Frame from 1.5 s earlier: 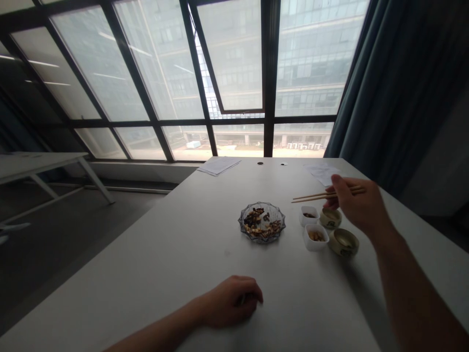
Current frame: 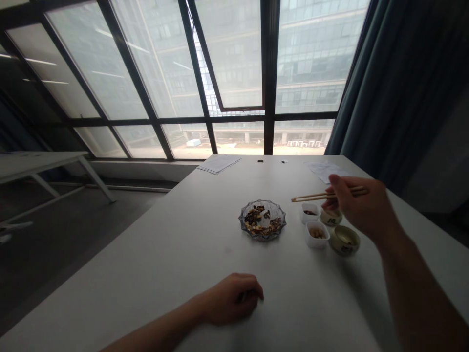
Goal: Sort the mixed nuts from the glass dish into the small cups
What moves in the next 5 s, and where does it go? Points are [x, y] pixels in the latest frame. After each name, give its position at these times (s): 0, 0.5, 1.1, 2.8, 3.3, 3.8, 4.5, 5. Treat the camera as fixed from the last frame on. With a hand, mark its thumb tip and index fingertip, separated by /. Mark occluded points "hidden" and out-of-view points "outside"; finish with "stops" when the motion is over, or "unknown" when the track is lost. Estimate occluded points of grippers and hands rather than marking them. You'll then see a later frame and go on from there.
wooden chopsticks: [330, 195] [368, 192] [342, 186] hidden [361, 192] [295, 204] [284, 212] [300, 202]
light brown nut: [293, 199] [334, 202] hidden hidden hidden hidden hidden hidden
small dark dried fruit: hidden hidden hidden hidden hidden hidden [267, 213] [276, 203]
right hand: [326, 178]/[325, 193] [364, 172]/[365, 190] [343, 170]/[338, 185] unknown

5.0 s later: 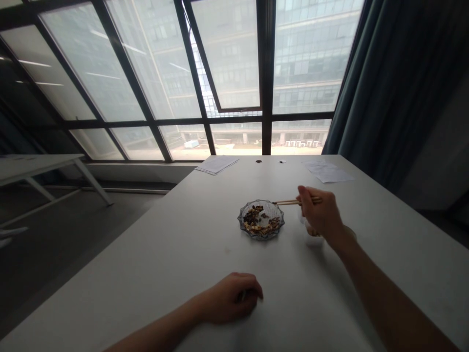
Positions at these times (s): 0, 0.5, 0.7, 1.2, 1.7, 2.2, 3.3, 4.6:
wooden chopsticks: [298, 201] [332, 196] [331, 196] [330, 195] [293, 210] [282, 214] [280, 221] [332, 194]
small dark dried fruit: [274, 202] [308, 207] [307, 207] hidden hidden hidden hidden hidden
right hand: [298, 188]/[299, 204] [328, 177]/[330, 196] [325, 179]/[329, 197] [324, 179]/[326, 195] [289, 195]/[298, 215] [277, 203]/[292, 221] [273, 205]/[284, 226] [328, 173]/[329, 191]

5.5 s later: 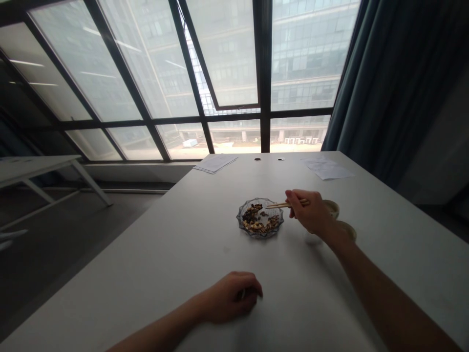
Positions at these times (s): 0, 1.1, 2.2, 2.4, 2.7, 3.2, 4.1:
wooden chopsticks: [288, 204] [283, 208] hidden hidden [309, 195] [289, 211] [283, 214]

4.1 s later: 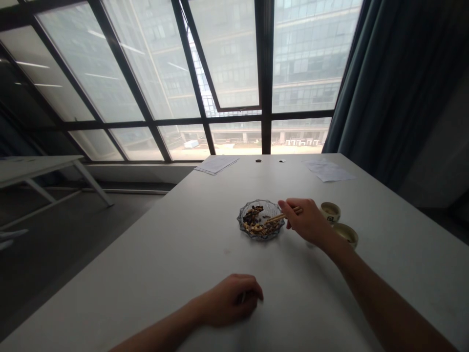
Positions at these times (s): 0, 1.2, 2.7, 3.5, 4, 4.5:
wooden chopsticks: [284, 216] [331, 193] [285, 211] [280, 213] [284, 211] [373, 192]
small brown nut: hidden hidden hidden hidden [262, 217] [319, 202]
right hand: [278, 202]/[288, 221] [328, 176]/[327, 190] [281, 198]/[285, 213] [278, 200]/[280, 213] [284, 195]/[284, 211] [371, 165]/[363, 188]

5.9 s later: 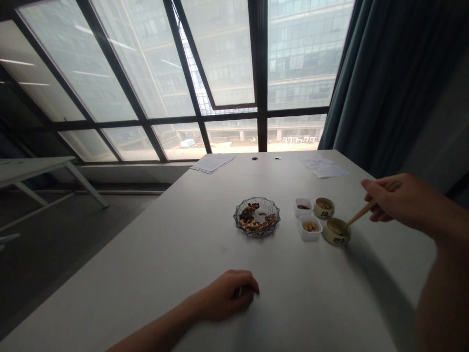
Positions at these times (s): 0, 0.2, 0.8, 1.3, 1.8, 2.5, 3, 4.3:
wooden chopsticks: [371, 205] [366, 202] [282, 206] [280, 209] [282, 208] [289, 202] [386, 199] [363, 202]
small brown nut: hidden hidden hidden hidden hidden [264, 207] [333, 217] hidden
right hand: [356, 181]/[363, 201] [353, 178]/[359, 199] [281, 194]/[284, 209] [278, 196]/[281, 211] [282, 192]/[283, 207] [293, 183]/[291, 200] [377, 172]/[374, 195] [350, 178]/[356, 200]

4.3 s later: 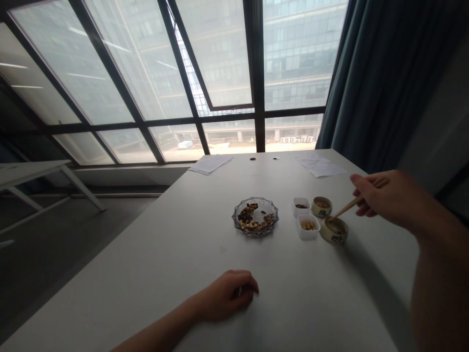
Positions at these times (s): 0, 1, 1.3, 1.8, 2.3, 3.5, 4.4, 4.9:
wooden chopsticks: [358, 199] [347, 186] [283, 205] [279, 208] [281, 208] [327, 187] [281, 210] [280, 210]
right hand: [345, 176]/[352, 197] [343, 167]/[338, 184] [279, 192]/[281, 206] [277, 196]/[280, 210] [281, 192]/[282, 208] [325, 168]/[326, 184] [277, 200]/[285, 214] [276, 199]/[286, 215]

